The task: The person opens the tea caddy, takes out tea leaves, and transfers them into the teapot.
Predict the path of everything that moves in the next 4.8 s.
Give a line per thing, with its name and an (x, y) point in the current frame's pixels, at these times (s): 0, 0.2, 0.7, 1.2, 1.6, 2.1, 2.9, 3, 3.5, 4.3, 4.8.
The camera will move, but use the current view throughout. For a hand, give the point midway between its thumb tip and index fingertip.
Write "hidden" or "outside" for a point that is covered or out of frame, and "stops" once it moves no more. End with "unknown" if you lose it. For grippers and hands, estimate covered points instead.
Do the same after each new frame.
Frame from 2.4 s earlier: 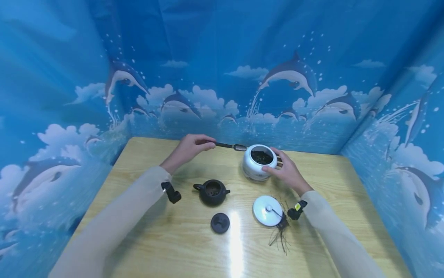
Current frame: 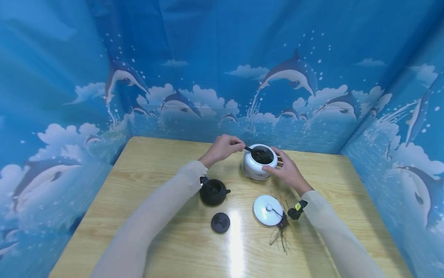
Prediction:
dark tea scoop: (250, 150) (248, 146) (244, 147) (240, 145) (230, 147) (212, 156) (197, 179) (198, 180) (199, 177) (195, 179) (189, 171)
left hand: (245, 146) (241, 143) (236, 143) (228, 141) (217, 143) (198, 150) (184, 172) (185, 173) (189, 174) (184, 175) (174, 168)

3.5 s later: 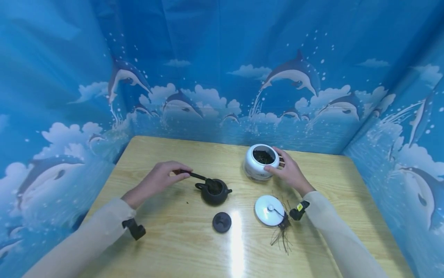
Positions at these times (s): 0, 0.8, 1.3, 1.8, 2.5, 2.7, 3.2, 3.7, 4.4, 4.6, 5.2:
dark tea scoop: (201, 177) (197, 179) (191, 170) (180, 153) (176, 157) (177, 158) (179, 159) stops
left hand: (190, 173) (185, 175) (176, 168) (168, 154) (165, 158) (166, 160) (168, 164) (168, 162) (190, 159) (197, 165) (213, 196)
right hand: (269, 155) (269, 155) (269, 155) (269, 155) (269, 155) (269, 155) (269, 155) (270, 154) (256, 147) (245, 154) (225, 175)

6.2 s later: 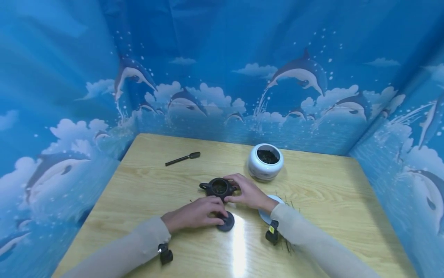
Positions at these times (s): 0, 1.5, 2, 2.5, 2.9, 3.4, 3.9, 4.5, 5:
small dark teapot lid: (225, 221) (220, 188) stops
left hand: (225, 222) (218, 189) (220, 186) (220, 185) (220, 184) (226, 181) (250, 185) (273, 200) (279, 209)
right hand: (223, 188) (222, 189) (222, 188) (222, 188) (223, 188) (235, 170) (255, 152) (277, 146) (274, 153)

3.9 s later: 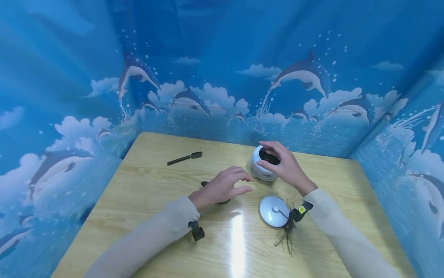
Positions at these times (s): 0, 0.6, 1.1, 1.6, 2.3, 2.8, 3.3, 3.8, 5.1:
white tea caddy lid with tassel: (274, 211) (274, 211) (275, 211) (275, 211) (268, 194) (259, 171) (265, 155) (271, 152) (273, 154)
left hand: (252, 186) (275, 201) (281, 210) (279, 211) (269, 195) (260, 171) (265, 153) (272, 149) (275, 152)
right hand: (258, 152) (279, 147) (277, 154) stops

